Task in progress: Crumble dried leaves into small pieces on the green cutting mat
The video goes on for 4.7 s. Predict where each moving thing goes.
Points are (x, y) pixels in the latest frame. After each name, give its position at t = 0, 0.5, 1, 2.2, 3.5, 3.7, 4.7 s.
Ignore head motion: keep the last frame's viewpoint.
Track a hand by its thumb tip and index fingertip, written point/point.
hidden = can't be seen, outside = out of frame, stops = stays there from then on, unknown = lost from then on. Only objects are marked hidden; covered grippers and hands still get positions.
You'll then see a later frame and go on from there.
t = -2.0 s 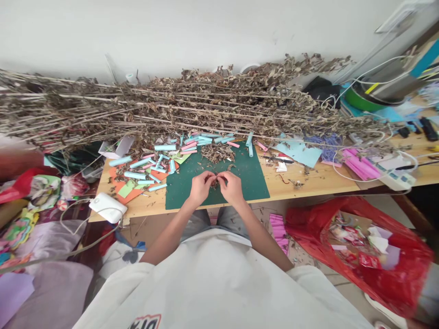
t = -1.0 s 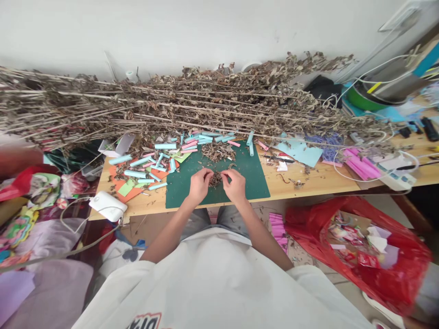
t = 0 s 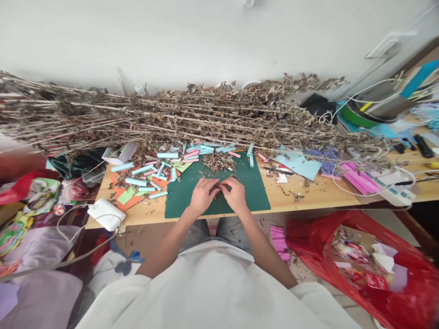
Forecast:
small dried leaf piece: (219, 184) (216, 183) (210, 177) (218, 181) stops
left hand: (219, 188)/(220, 180) (214, 184)/(218, 184) (207, 180)/(212, 175) (216, 182)/(216, 183) (218, 184)/(217, 186) (217, 183)/(216, 185) (218, 184)/(219, 183)
right hand: (222, 184)/(220, 184) (229, 181)/(223, 180) (236, 175)/(231, 175) (221, 183)/(218, 181) (225, 182)/(223, 181) (225, 183)/(222, 181) (222, 185)/(218, 183)

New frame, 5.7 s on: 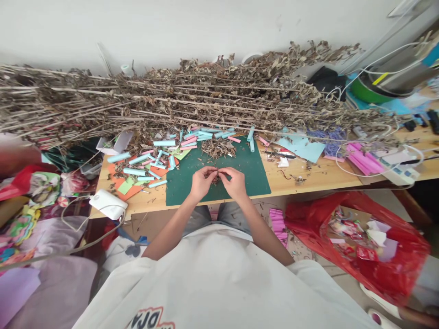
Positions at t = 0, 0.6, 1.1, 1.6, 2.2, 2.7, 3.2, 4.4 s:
left hand: (217, 173)/(218, 170) (215, 172)/(218, 170) (217, 174)/(218, 173) (217, 173)/(217, 168) (218, 172)/(216, 171) (219, 176)/(218, 175) (216, 172)/(215, 171) (210, 165)/(214, 166)
right hand: (220, 173)/(216, 173) (223, 172)/(219, 169) (221, 175)/(217, 175) (225, 172)/(220, 170) (219, 173)/(215, 172) (221, 176)/(217, 177) (224, 171)/(219, 171) (229, 164)/(226, 164)

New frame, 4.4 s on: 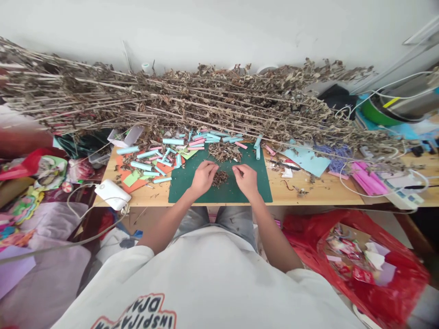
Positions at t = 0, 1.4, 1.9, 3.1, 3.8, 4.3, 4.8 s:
dried leafy sprig: hidden (244, 148) (235, 158) (224, 165) (223, 164) (218, 174) (216, 176)
left hand: (216, 167)/(219, 168) (218, 164)/(222, 163) (234, 160)/(234, 149) (224, 170)/(224, 167) (222, 168)/(221, 166) (216, 170)/(213, 167) (217, 171)/(214, 169)
right hand: (234, 168)/(231, 168) (249, 153)/(249, 150) (238, 161)/(237, 158) (224, 175)/(218, 171) (225, 169)/(222, 167) (220, 185)/(217, 183) (218, 182)/(216, 182)

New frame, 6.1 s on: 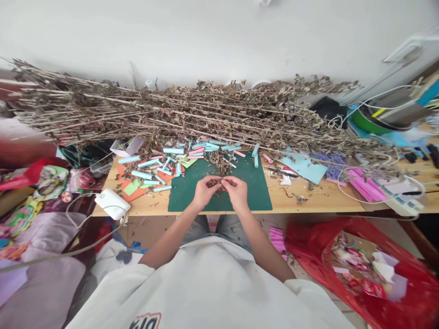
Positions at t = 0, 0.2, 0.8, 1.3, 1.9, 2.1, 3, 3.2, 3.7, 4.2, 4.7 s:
right hand: (222, 180)/(222, 179) (221, 184)/(220, 182) (223, 184)/(221, 187) (230, 179)/(230, 182) (223, 185)/(221, 179) (224, 184)/(222, 181) (227, 183)/(224, 177) (224, 183)/(220, 181) (225, 186)/(220, 186) (234, 182)/(230, 180) (226, 185)/(222, 183)

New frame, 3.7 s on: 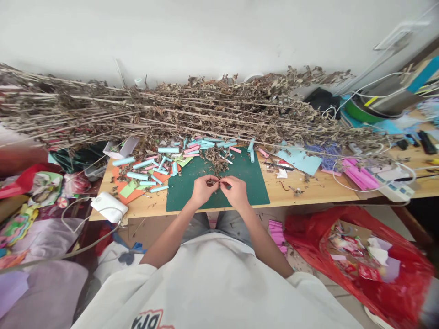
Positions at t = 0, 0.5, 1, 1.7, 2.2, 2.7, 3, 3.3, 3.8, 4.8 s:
right hand: (222, 183)/(217, 183) (231, 178)/(226, 177) (223, 182)/(218, 180) (230, 179)/(226, 175) (223, 181)/(219, 180) (228, 178)/(227, 178) (229, 181)/(226, 178) (224, 182)/(221, 177) (224, 184)/(221, 183) (224, 184)/(220, 183)

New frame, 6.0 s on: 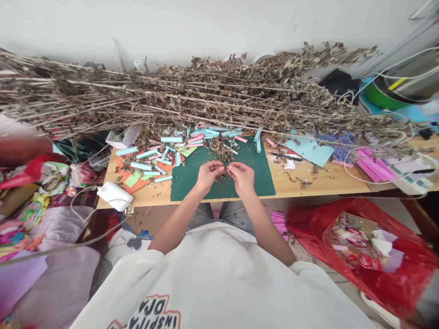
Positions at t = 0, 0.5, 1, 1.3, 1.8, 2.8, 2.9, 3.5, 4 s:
small dried leaf cluster: hidden hidden hidden hidden (225, 152) (222, 156) (222, 158) (222, 162) (222, 162)
left hand: (226, 168)/(223, 166) (224, 167)/(224, 165) (219, 166)/(223, 165) (223, 166)/(225, 167) (211, 162)/(215, 159) (224, 167)/(218, 155) (225, 170)/(222, 159) (220, 169)/(218, 157) (221, 164)/(219, 161)
right hand: (229, 166)/(228, 165) (225, 170)/(221, 169) (230, 167)/(228, 166) (231, 167)/(225, 166) (222, 156)/(228, 146) (221, 156)/(219, 153) (221, 159)/(219, 156) (224, 165)/(219, 165) (226, 166)/(222, 158)

